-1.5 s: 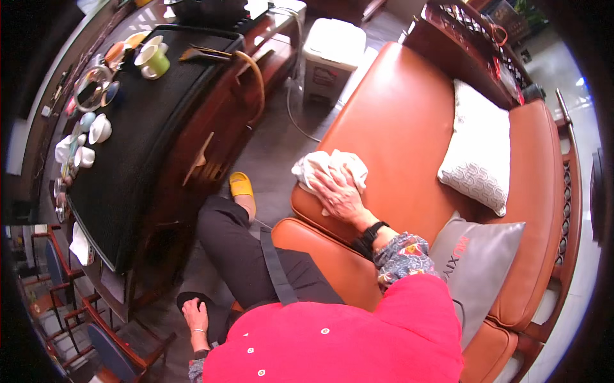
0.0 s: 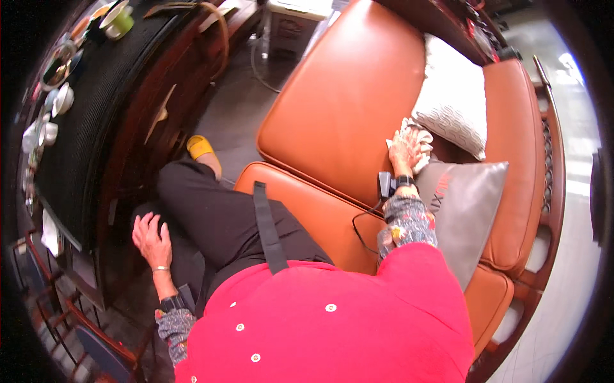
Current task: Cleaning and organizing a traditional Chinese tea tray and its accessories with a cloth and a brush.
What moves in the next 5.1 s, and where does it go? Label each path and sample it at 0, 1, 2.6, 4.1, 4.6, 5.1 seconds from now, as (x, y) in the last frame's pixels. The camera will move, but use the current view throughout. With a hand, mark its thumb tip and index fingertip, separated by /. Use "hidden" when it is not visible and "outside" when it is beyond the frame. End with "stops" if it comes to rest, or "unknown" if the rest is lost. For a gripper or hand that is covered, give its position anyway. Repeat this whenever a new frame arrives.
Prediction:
white wiping cloth: (413, 146) (304, 105) (194, 60) (217, 39) (169, 78) (144, 113)
left hand: (163, 227)/(157, 217) (106, 212)/(91, 198) (110, 174)/(97, 157) (111, 170)/(99, 152) (112, 168)/(100, 152) (88, 273)/(82, 279)
right hand: (395, 135)/(409, 128) (292, 114)/(290, 101) (193, 47)/(190, 49) (215, 27)/(220, 24) (159, 86)/(162, 76) (136, 131)/(144, 121)

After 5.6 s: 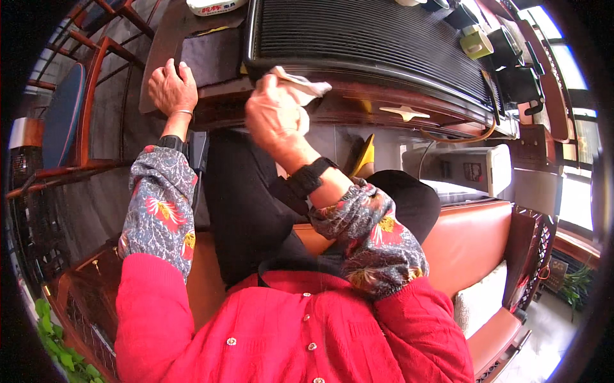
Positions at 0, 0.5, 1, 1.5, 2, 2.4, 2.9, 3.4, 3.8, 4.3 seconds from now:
white wiping cloth: (296, 94) (340, 87) (411, 104) (330, 80) (378, 124) (330, 124) (322, 121) (417, 123) (309, 64) (244, 82)
left hand: (182, 66)/(169, 62) (186, 65)/(175, 61) (185, 67)/(174, 61) (186, 67)/(175, 62) (184, 70)/(173, 64) (183, 71)/(174, 64) (173, 76)/(165, 67) (181, 74)/(173, 66) (189, 67)/(178, 65) (187, 70)/(177, 72)
right hand: (257, 110)/(264, 97) (337, 110)/(331, 92) (424, 96)/(427, 94) (299, 102)/(303, 87) (386, 115)/(391, 118) (339, 115)/(341, 120) (331, 131)/(333, 125) (438, 122)/(434, 114) (293, 90)/(294, 71) (249, 112)/(243, 100)

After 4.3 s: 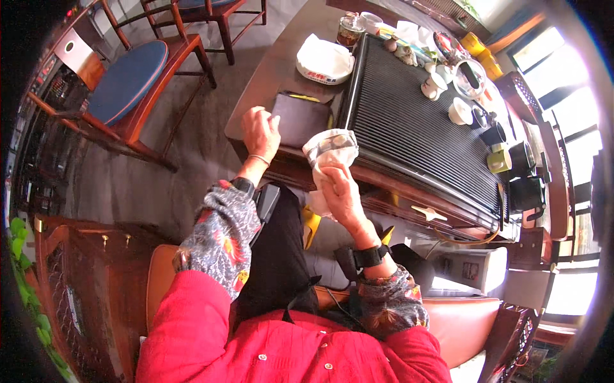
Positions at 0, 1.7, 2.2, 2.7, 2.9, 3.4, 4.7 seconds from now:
white wiping cloth: (329, 156) (377, 242) (392, 271) (386, 273) (407, 242) (340, 209) (392, 238)
gray-purple tea towel: (301, 119) (266, 116) (278, 107) (304, 116) stops
left hand: (278, 118)/(268, 116) (258, 141)/(247, 134) (298, 136)/(299, 113) (319, 159)/(312, 138) (354, 224)/(362, 210) (328, 203)/(333, 198) (387, 222)/(386, 218)
right hand: (324, 182)/(323, 170) (370, 219)/(365, 215) (388, 243)/(379, 237) (382, 242)/(371, 233) (369, 242)/(368, 221) (433, 273)/(437, 270) (450, 268)/(454, 254)

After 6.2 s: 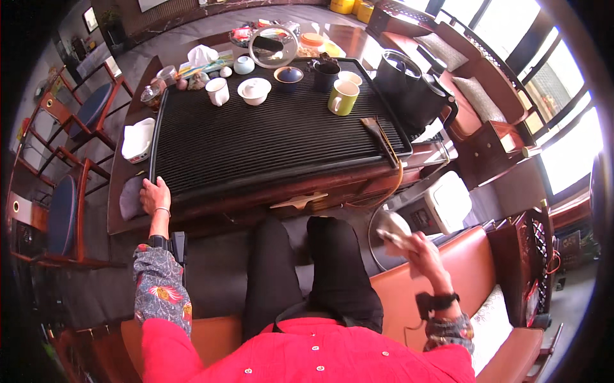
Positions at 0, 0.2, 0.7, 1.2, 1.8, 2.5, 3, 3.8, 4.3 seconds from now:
white wiping cloth: (396, 236) (424, 287) (402, 296) stops
flat tea brush with dark handle: (379, 139) (379, 139) (378, 134) (367, 129) (168, 172) (318, 135) (188, 145) (324, 113) (176, 140)
left hand: (158, 178)/(146, 183) (157, 175)/(147, 183) (159, 178)/(151, 187) (158, 175)/(153, 185) (148, 176)/(153, 183) (147, 173)/(152, 180) (146, 176)/(149, 181) (148, 170)/(150, 175) (156, 175)/(155, 178)
right hand: (406, 251)/(406, 240) (421, 294)/(425, 295) (386, 156)/(395, 149) (390, 143)/(391, 138) (184, 163)/(182, 161) (344, 124)/(335, 121) (204, 131)/(210, 126) (345, 104)/(338, 103) (198, 119)/(192, 118)

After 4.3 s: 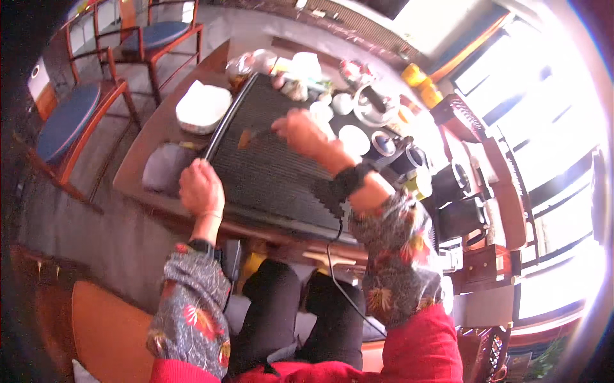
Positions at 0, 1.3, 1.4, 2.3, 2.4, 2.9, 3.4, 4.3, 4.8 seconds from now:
flat tea brush with dark handle: (259, 135) (371, 166) (326, 156) (336, 174) (353, 179) (277, 92) (234, 117) (264, 196) (368, 229)
right hand: (296, 132)/(290, 126) (393, 167)/(391, 163) (355, 155)/(351, 149) (361, 176)/(357, 171) (375, 180)/(371, 174) (292, 94)/(292, 92) (252, 119)/(254, 118) (299, 213)/(291, 199) (395, 242)/(387, 232)

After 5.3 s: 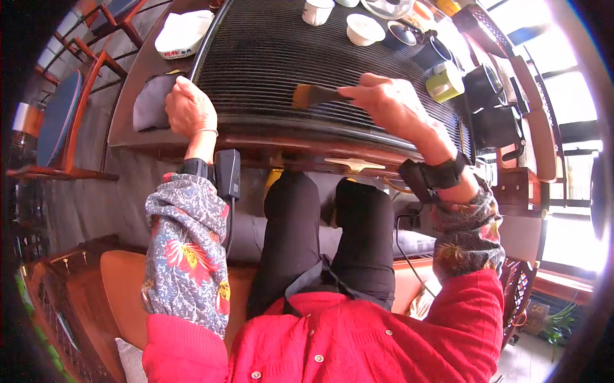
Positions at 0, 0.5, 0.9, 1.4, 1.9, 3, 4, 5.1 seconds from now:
flat tea brush with dark handle: (321, 95) (445, 132) (374, 110) (448, 136) (372, 109) (371, 110) (387, 119) (379, 104)
right hand: (364, 104)/(347, 92) (462, 138)/(458, 130) (407, 116)/(400, 106) (468, 146)/(463, 137) (412, 117)/(401, 106) (410, 118)/(401, 109) (425, 134)/(414, 121) (415, 116)/(405, 106)

